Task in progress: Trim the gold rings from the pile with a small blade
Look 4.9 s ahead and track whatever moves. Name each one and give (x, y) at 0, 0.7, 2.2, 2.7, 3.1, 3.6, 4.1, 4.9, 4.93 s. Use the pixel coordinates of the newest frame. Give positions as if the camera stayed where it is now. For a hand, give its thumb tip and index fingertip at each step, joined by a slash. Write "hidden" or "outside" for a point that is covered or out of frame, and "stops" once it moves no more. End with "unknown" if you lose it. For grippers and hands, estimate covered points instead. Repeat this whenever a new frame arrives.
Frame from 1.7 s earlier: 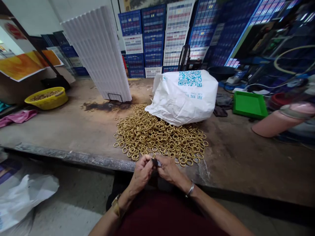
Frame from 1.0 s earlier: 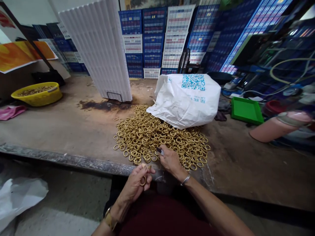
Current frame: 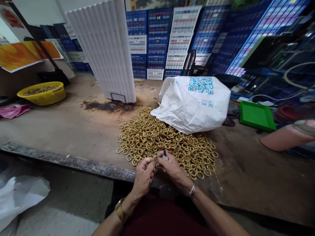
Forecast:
small trimming blade: (165, 155) (170, 162) (161, 157) (163, 156) (168, 161) (168, 160) (162, 167) (162, 155) (161, 155)
left hand: (154, 161)/(154, 162) (162, 168)/(162, 174) (152, 170)/(153, 169) (155, 163)/(155, 167) (158, 161)/(157, 167) (159, 164)/(158, 169) (158, 163)/(157, 169) (151, 164)/(153, 163) (151, 164)/(153, 164)
right hand: (157, 157)/(158, 158) (163, 162)/(163, 167) (163, 159)/(161, 154) (164, 159)/(162, 156) (161, 161)/(162, 163) (161, 160)/(161, 164) (163, 170)/(161, 172) (163, 157)/(163, 157) (163, 157)/(163, 157)

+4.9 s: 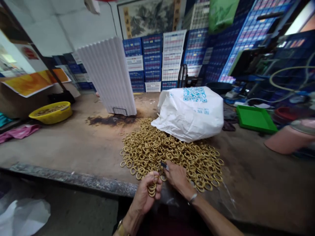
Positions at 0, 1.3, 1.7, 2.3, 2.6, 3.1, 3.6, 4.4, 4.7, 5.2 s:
small trimming blade: (165, 166) hidden hidden hidden (168, 174) (172, 176) (167, 186) (168, 178) (164, 177) (165, 179)
bunch of gold rings: (153, 188) hidden hidden hidden hidden hidden hidden (151, 204) stops
gold ring: hidden hidden hidden (159, 176) (159, 180) (162, 181) (161, 183) hidden hidden hidden
left hand: (154, 176)/(157, 175) (160, 174)/(159, 176) (163, 175)/(161, 178) (162, 178)/(161, 184) (160, 181)/(160, 187) (161, 184)/(160, 189) (163, 184)/(161, 190) (155, 188)/(155, 194) (157, 194)/(157, 191) (157, 192)/(155, 195)

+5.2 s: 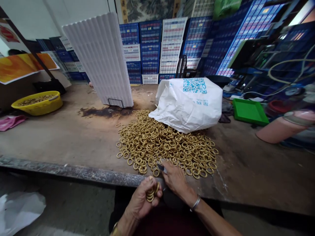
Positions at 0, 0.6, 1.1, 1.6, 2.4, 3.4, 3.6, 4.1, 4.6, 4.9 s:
small trimming blade: (162, 169) (174, 166) (178, 172) (179, 172) (176, 174) (169, 186) (168, 180) (167, 168) (173, 169) (181, 169)
bunch of gold rings: (152, 193) (154, 190) (158, 183) (161, 183) (160, 186) (157, 185) (158, 193) hidden hidden hidden
gold ring: hidden (164, 172) (167, 178) (170, 177) (167, 180) (164, 182) (167, 188) hidden hidden hidden
left hand: (155, 181)/(153, 185) (161, 184)/(160, 179) (164, 176)/(167, 180) (169, 178)/(171, 184) (166, 180)/(168, 186) (166, 182)/(165, 190) (167, 190)/(167, 198) (166, 197)/(168, 199) unknown
right hand: (165, 171)/(160, 165) (165, 169)/(168, 172) (172, 179)/(173, 180) (172, 173)/(172, 178) (168, 177)/(170, 180) (173, 189)/(168, 189) (173, 184)/(170, 183) (170, 170)/(169, 165) (172, 169)/(170, 168) (173, 171)/(174, 174)

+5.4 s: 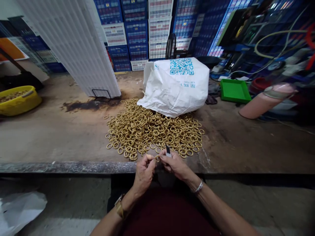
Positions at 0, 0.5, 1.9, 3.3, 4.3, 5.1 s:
small trimming blade: (168, 152) (166, 153) (159, 163) (162, 147) (162, 148) (160, 153)
gold ring: hidden hidden hidden (151, 152) (153, 154) (154, 159)
left hand: (156, 159)/(156, 162) (154, 157)/(154, 161) (154, 160)/(155, 165) (148, 153)/(148, 150) (151, 155)/(152, 160) (152, 158)/(152, 165)
right hand: (160, 156)/(161, 158) (158, 155)/(159, 158) (160, 166)/(157, 167) (154, 151)/(156, 154) (155, 151)/(155, 153) (162, 155)/(158, 153)

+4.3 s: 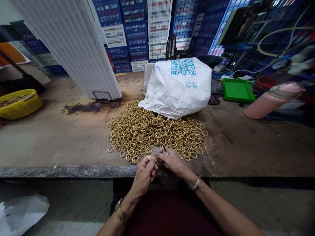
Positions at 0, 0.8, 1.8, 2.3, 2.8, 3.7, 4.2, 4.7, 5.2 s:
small trimming blade: (165, 151) (163, 156) (167, 154) (164, 155) (164, 156) (161, 157) (151, 158) (159, 150) (161, 152)
gold ring: hidden hidden (160, 154) (156, 162) (155, 162) (154, 165) hidden hidden hidden
bunch of gold rings: hidden hidden hidden hidden hidden hidden (134, 177) (143, 165) hidden
left hand: (154, 159)/(155, 164) (155, 162)/(155, 169) (154, 158)/(153, 155) (154, 160)/(154, 162) (155, 162)/(155, 169) (149, 165)/(150, 170) (136, 165)/(138, 162) (152, 161)/(151, 157) (153, 160)/(153, 164)
right hand: (158, 154)/(158, 157) (165, 158)/(161, 155) (160, 156)/(162, 160) (157, 158)/(159, 159) (156, 159)/(159, 161) (162, 160)/(157, 157) (153, 161)/(150, 157) (153, 155)/(152, 153) (152, 155)/(155, 158)

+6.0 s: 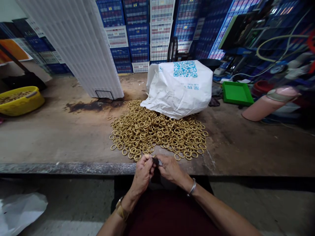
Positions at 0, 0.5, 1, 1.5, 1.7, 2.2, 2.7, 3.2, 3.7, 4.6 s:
small trimming blade: (157, 162) (155, 162) (153, 148) (159, 146) (163, 146) (163, 148) (163, 150) (156, 157) (153, 147) (160, 150)
bunch of gold rings: hidden hidden (143, 175) (142, 169) (144, 166) (145, 159) (145, 163) (144, 166) (143, 170) hidden
left hand: (151, 158)/(153, 161) (150, 158)/(151, 164) (145, 161)/(146, 166) (144, 159)/(145, 160) (147, 157)/(147, 155) (154, 155)/(154, 156) (153, 153)/(153, 157) (153, 154)/(152, 158) (146, 158)/(147, 163) (150, 154)/(151, 153)
right hand: (160, 165)/(156, 166) (159, 163)/(156, 162) (152, 149)/(154, 148) (156, 149)/(155, 148) (156, 152)/(154, 148) (154, 151)/(155, 154) (158, 151)/(158, 155) (159, 159)/(156, 159) (157, 149)/(154, 146) (152, 155)/(155, 157)

